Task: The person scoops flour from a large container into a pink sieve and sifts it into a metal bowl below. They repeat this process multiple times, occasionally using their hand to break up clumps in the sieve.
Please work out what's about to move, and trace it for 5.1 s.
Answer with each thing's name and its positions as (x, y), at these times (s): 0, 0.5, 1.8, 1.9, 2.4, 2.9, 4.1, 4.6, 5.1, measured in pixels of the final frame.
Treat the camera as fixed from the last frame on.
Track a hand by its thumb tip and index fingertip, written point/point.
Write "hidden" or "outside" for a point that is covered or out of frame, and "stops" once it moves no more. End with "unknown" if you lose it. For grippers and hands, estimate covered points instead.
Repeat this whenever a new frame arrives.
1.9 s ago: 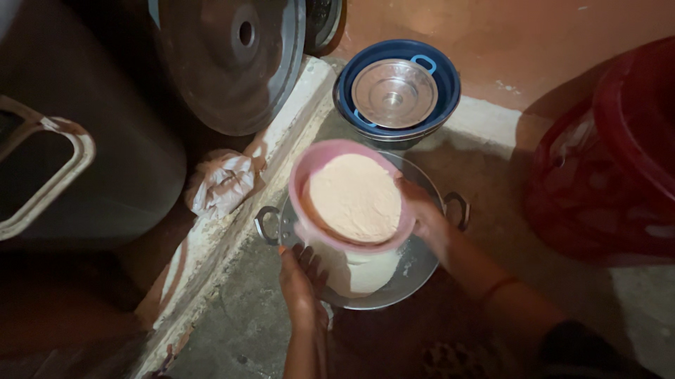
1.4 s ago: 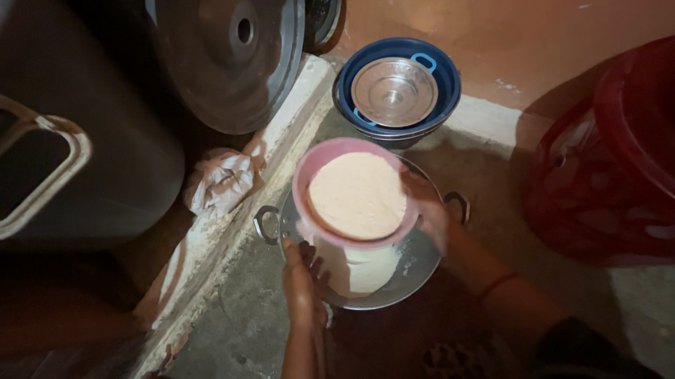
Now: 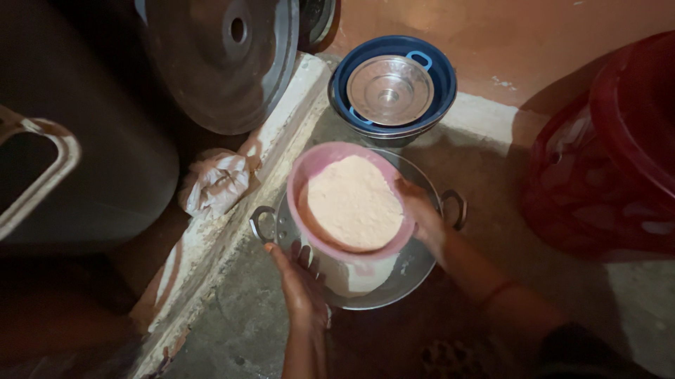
left hand: (267, 250)/(296, 243) (268, 249)/(296, 245) (265, 249)/(281, 251) (263, 251)/(283, 249) (265, 251)/(293, 244) (264, 248)/(289, 245) (305, 245)/(307, 244) (272, 248)/(298, 241) (271, 251)/(298, 240)
right hand: (394, 182)/(380, 182) (392, 176)/(380, 180) (397, 182)/(385, 186) (396, 184)/(384, 186) (394, 177)/(381, 184) (391, 177)/(380, 182) (399, 186)/(395, 185) (388, 180)/(377, 173) (395, 172)/(381, 173)

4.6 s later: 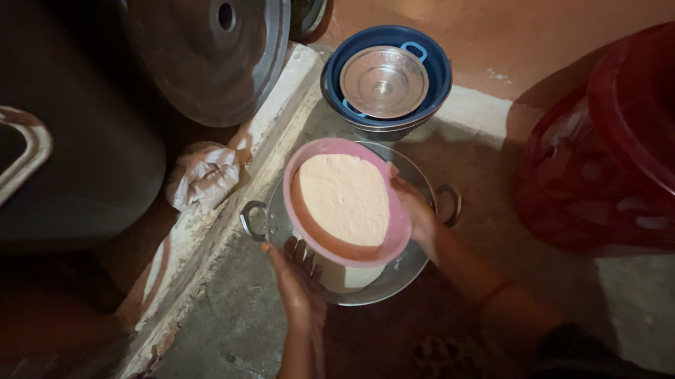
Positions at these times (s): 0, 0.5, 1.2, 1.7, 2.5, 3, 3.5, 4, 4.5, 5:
pink plastic sieve: (347, 201) (347, 197) (344, 188) (342, 212) (344, 195) (347, 195) (348, 194) (345, 216) (343, 218) (343, 198)
left hand: (264, 246)/(291, 239) (262, 249)/(291, 238) (262, 247)/(289, 240) (282, 229)/(294, 243) (255, 250)/(279, 245) (260, 246)/(287, 242) (261, 243)/(288, 239) (269, 236)/(288, 232) (290, 227)/(295, 235) (313, 237)/(309, 237)
right hand: (384, 177)/(372, 169) (390, 169)/(377, 170) (382, 170)/(371, 176) (377, 165)/(367, 176) (390, 178)/(381, 176) (391, 170)/(376, 171) (388, 168)/(376, 173) (381, 172)/(369, 179) (379, 167)/(367, 173) (397, 185)/(393, 183)

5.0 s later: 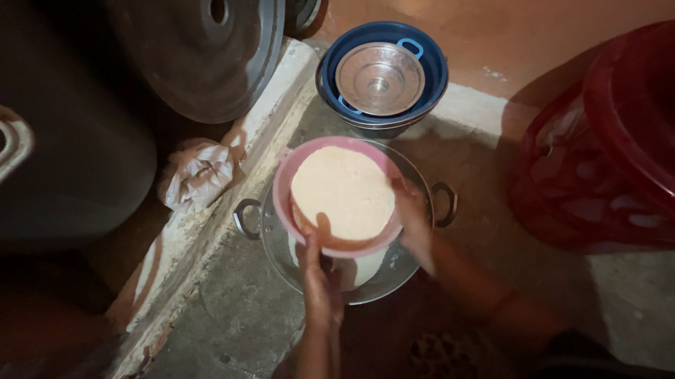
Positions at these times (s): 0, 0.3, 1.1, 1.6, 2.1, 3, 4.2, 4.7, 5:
pink plastic sieve: (340, 196) (343, 193) (346, 198) (346, 199) (337, 195) (345, 198) (329, 203) (339, 186) (338, 181)
left hand: (309, 235)/(305, 235) (256, 246)/(269, 242) (249, 228)/(288, 217) (252, 224)/(287, 222) (248, 241)/(285, 231) (249, 240)/(282, 233) (307, 232)/(296, 232) (244, 254)/(271, 237) (250, 251)/(281, 235)
right hand: (394, 182)/(390, 181) (393, 177)/(384, 177) (395, 176)/(386, 175) (394, 177)/(388, 172) (387, 174)/(377, 174) (382, 176)/(370, 170) (377, 185)/(373, 183) (391, 175)/(380, 173) (387, 168)/(377, 172)

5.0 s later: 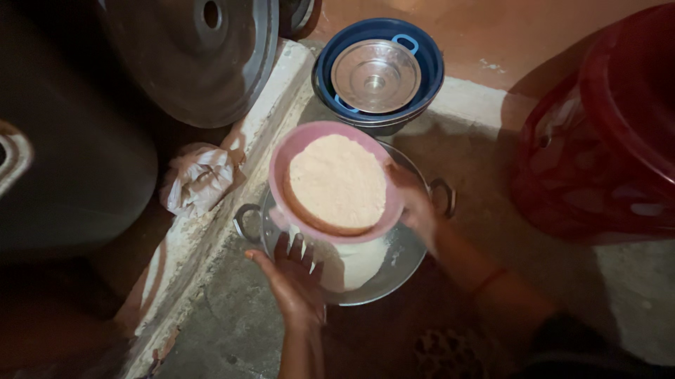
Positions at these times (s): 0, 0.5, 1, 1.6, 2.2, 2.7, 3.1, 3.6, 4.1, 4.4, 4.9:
pink plastic sieve: (336, 182) (339, 182) (339, 184) (332, 222) (338, 204) (340, 204) (338, 184) (336, 189) (330, 217) (334, 210) (337, 212)
left hand: (248, 257)/(280, 239) (241, 254)/(277, 238) (239, 249)/(277, 237) (283, 234)/(292, 223) (257, 253)/(274, 246) (253, 252)/(286, 238) (252, 250)/(284, 240) (252, 250)/(288, 237) (286, 243)/(290, 242) (310, 245)/(296, 241) (250, 258)/(288, 238)
right hand: (385, 167)/(375, 171) (387, 168)/(374, 167) (385, 166)/(375, 166) (368, 184)/(358, 169) (387, 171)/(375, 172) (383, 171)/(374, 172) (386, 166)/(373, 171) (383, 165)/(373, 165) (370, 164)/(360, 171) (381, 183)/(377, 183) (382, 178)/(375, 175)

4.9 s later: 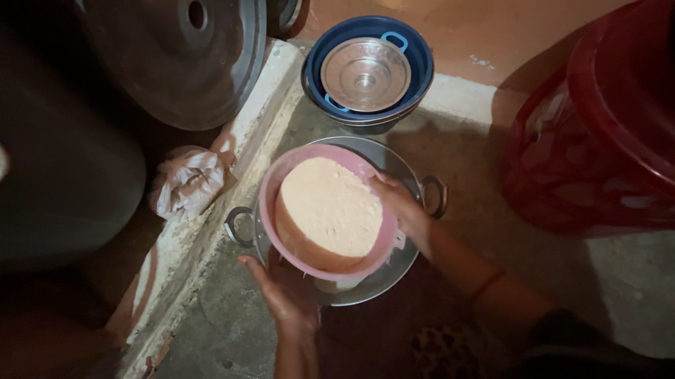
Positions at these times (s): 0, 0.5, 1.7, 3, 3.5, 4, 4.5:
pink plastic sieve: (329, 212) (328, 213) (327, 187) (331, 173) (326, 204) (319, 198) (331, 190)
left hand: (240, 261)/(279, 239) (243, 251)/(272, 235) (246, 257)/(273, 244) (245, 255)/(279, 240) (255, 237)/(268, 231) (314, 235)/(298, 229) (246, 255)/(279, 242)
right hand: (373, 178)/(367, 174) (365, 167)/(355, 169) (379, 173)/(366, 176) (381, 163)/(373, 165) (365, 167)/(355, 169) (370, 188)/(372, 182) (378, 176)/(368, 172)

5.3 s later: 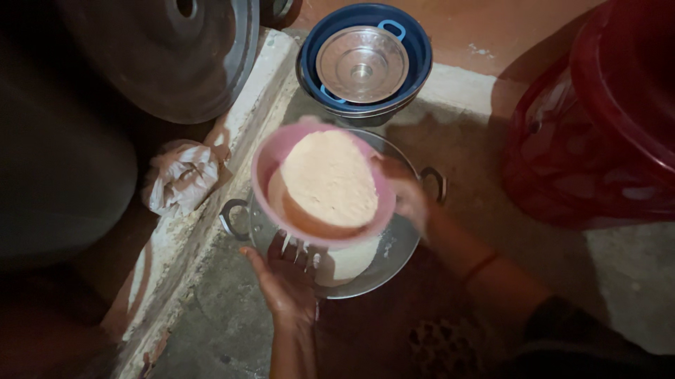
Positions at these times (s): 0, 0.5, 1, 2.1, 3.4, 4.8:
left hand: (241, 249)/(280, 234) (275, 228)/(274, 230) (239, 239)/(262, 236) (258, 239)/(267, 229) (247, 250)/(271, 239) (245, 246)/(265, 236)

